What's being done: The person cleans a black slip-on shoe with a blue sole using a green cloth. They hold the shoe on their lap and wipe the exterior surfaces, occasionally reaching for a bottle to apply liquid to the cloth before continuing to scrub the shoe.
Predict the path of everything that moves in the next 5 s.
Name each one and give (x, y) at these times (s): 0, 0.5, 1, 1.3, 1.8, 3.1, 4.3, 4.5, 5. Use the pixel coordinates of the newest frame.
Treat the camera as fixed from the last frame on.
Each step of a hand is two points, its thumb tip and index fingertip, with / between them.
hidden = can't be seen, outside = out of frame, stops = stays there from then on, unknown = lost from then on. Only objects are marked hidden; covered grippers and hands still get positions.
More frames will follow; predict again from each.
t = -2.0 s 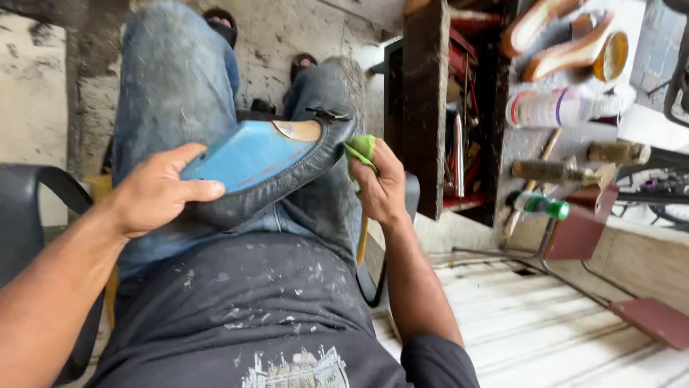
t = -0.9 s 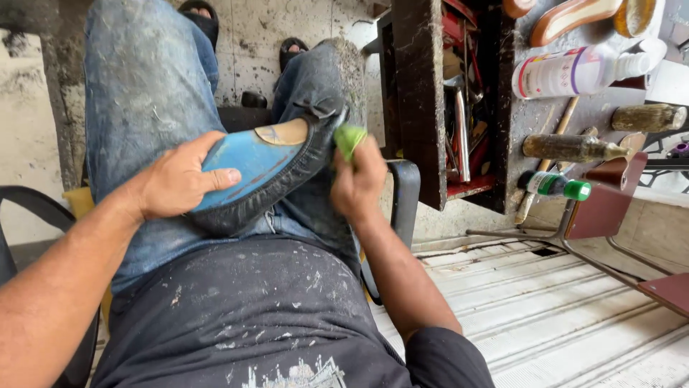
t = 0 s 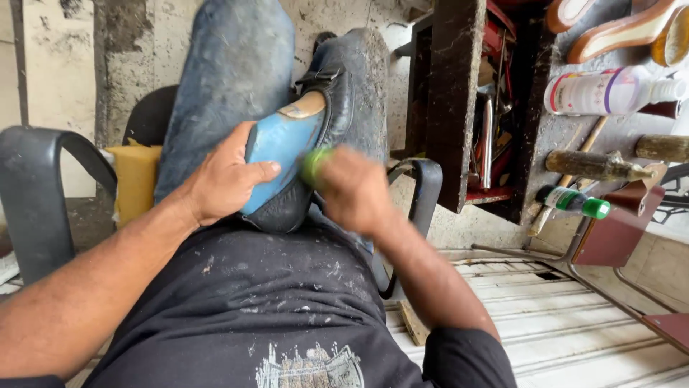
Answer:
black slip-on shoe on a blue last: (296, 151) (285, 150) (284, 150) (289, 148) (291, 143) (318, 124) (360, 121) (356, 116) (329, 111)
green cloth: (314, 166) (331, 140) (339, 126) (293, 202) (278, 215) (366, 131) (395, 55) (426, 92) (409, 92)
left hand: (282, 162)/(277, 131) (267, 163)/(261, 136) (279, 172)/(278, 127) (280, 167)/(275, 145) (280, 163)/(273, 142) (298, 171)/(291, 115) (324, 175)/(341, 107) (312, 162)/(338, 97) (268, 141)/(315, 87)
right hand: (319, 179)/(314, 180) (340, 149)/(339, 155) (339, 142)/(336, 140) (305, 213)/(301, 216) (287, 217)/(289, 223) (362, 140)/(369, 153) (400, 65)/(395, 67) (418, 95)/(411, 101) (405, 100)/(399, 96)

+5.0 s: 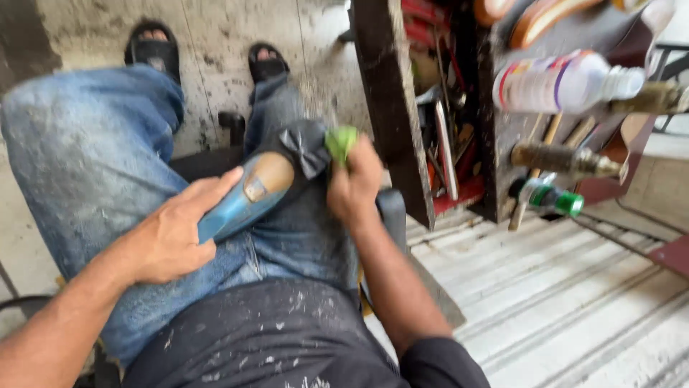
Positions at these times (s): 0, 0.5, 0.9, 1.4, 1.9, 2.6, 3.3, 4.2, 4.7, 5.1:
black slip-on shoe on a blue last: (262, 189) (267, 193) (266, 196) (257, 201) (260, 211) (273, 216) (266, 243) (262, 221) (278, 214) (273, 215)
green cloth: (341, 143) (343, 139) (319, 157) (360, 149) (347, 178) (384, 164) (363, 150) (360, 151) (389, 179) (331, 196)
left hand: (205, 244)/(239, 170) (229, 243)/(248, 172) (229, 248)/(249, 174) (226, 241)/(260, 203) (230, 234)/(266, 221) (288, 246)/(271, 219) (347, 211)/(344, 182) (340, 180)/(334, 176) (285, 264)/(265, 185) (290, 256)/(257, 199)
right hand: (339, 153)/(332, 150) (333, 141)/(330, 143) (339, 165)/(328, 165) (357, 155)/(362, 165) (352, 181)/(350, 194) (393, 156)/(386, 151) (366, 151)/(358, 150) (364, 149)/(359, 147) (385, 179)/(376, 185) (336, 203)/(331, 210)

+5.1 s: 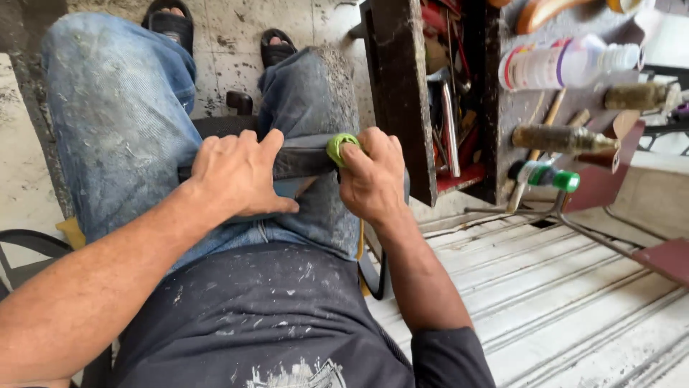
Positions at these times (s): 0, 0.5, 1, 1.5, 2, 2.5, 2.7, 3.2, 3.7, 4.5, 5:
black slip-on shoe on a blue last: (282, 167) (294, 175) (284, 189) (285, 216) (286, 227) (286, 228) (288, 216) (278, 213) (274, 207) (270, 175) (265, 176)
green cloth: (341, 148) (383, 133) (349, 156) (320, 162) (314, 182) (317, 192) (343, 152) (323, 173) (316, 173) (329, 83) (290, 133)
left hand: (297, 209)/(267, 150) (310, 211)/(271, 154) (284, 230)/(263, 167) (288, 259)/(279, 173) (264, 282)/(274, 184) (267, 282)/(271, 195) (260, 277)/(269, 190) (250, 271)/(259, 186) (252, 257)/(264, 191) (270, 228)/(253, 126) (265, 222)/(255, 126)
right hand: (346, 155)/(341, 161) (382, 138)/(378, 145) (353, 164)/(351, 175) (325, 169)/(329, 181) (321, 188)/(321, 196) (329, 206)/(325, 207) (339, 158)/(343, 165) (316, 177)/(321, 191) (315, 180)/(322, 189) (333, 91)/(339, 105) (295, 141)/(295, 149)

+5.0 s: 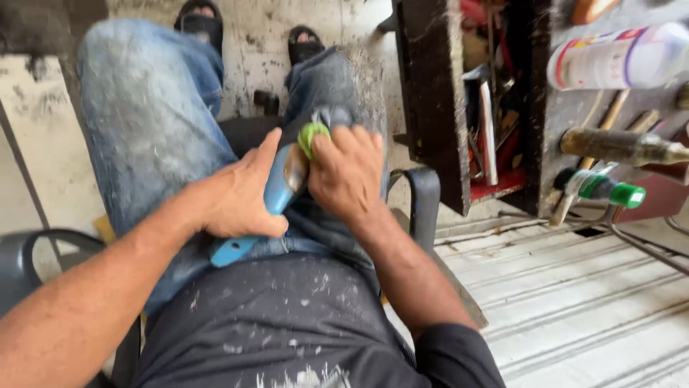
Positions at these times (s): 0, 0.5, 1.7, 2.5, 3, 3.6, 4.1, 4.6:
black slip-on shoe on a blue last: (286, 181) (285, 181) (299, 173) (290, 168) (289, 194) (298, 195) (304, 195) (290, 200)
green cloth: (312, 138) (319, 156) (376, 151) (341, 185) (362, 130) (357, 153) stops
left hand: (285, 228)/(277, 129) (285, 232)/(272, 133) (292, 217)/(294, 120) (281, 203)/(294, 118) (337, 141)/(338, 106) (330, 133)/(335, 116) (333, 132)/(340, 121) (336, 136)/(334, 123)
right hand: (317, 147)/(317, 155) (322, 169)/(325, 175) (371, 151)/(371, 167) (346, 195)/(350, 207) (351, 138)/(358, 148) (351, 161)/(355, 168) (353, 154)/(356, 167) (358, 163)/(362, 172)

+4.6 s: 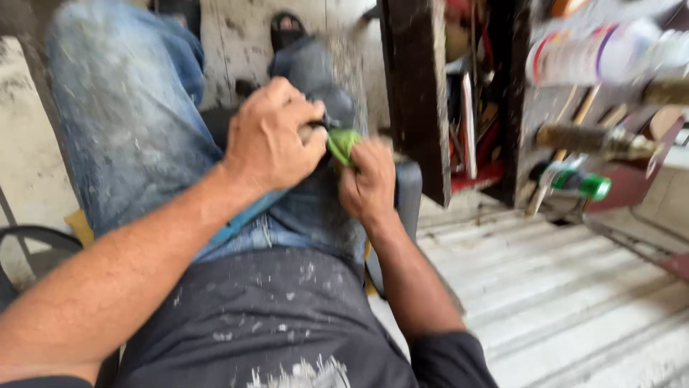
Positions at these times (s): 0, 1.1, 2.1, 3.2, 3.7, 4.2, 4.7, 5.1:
black slip-on shoe on a blue last: (274, 192) (297, 135) (261, 174) (242, 175) (264, 158) (224, 216) (249, 212) (249, 212)
green cloth: (342, 145) (355, 54) (307, 170) (272, 197) (317, 204) (544, 173) outside (686, 56)
left hand: (321, 128)/(319, 114) (329, 128)/(290, 67) (234, 168)/(264, 144) (221, 190)/(255, 165) (259, 129)/(291, 122) (175, 261)/(204, 180) (459, 129)/(491, 73) (565, 88)/(624, 4)
right hand: (342, 155)/(347, 164) (350, 59)/(349, 62) (308, 177)/(317, 189) (281, 205)/(290, 209) (328, 202)/(312, 204) (574, 172)/(574, 156) outside (654, 63)/(669, 67)

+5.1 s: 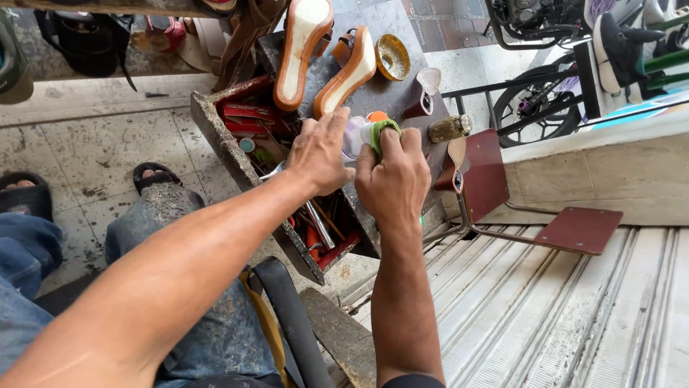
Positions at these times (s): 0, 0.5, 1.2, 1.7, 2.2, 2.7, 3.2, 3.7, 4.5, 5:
black slip-on shoe on a blue last: outside outside outside outside outside (50, 349) (107, 289) (103, 303) (114, 328) (92, 337)
green cloth: (382, 135) (382, 255) (381, 252) (417, 229) (352, 308) (228, 343) (235, 257) (232, 275) (216, 281) (173, 323)
white plastic bottle with red and purple label: (350, 137) (376, 190) (381, 193) (369, 154) (358, 178) stops
left hand: (346, 168)/(346, 110) (394, 183)/(399, 191) (384, 186)/(393, 193) (363, 176)/(363, 137) (219, 353)/(224, 245) (13, 348)/(29, 275) (126, 373)/outside (170, 337)/(176, 258) (154, 338)/(164, 310) (158, 336)/(156, 328)
right hand: (367, 145)/(379, 143) (384, 238)/(398, 232) (382, 239)/(395, 231) (408, 221)/(413, 224) (338, 313)/(344, 300) (218, 355)/(215, 338) (230, 254)/(224, 249) (225, 271)/(218, 266) (213, 288)/(224, 288) (188, 320)/(185, 327)

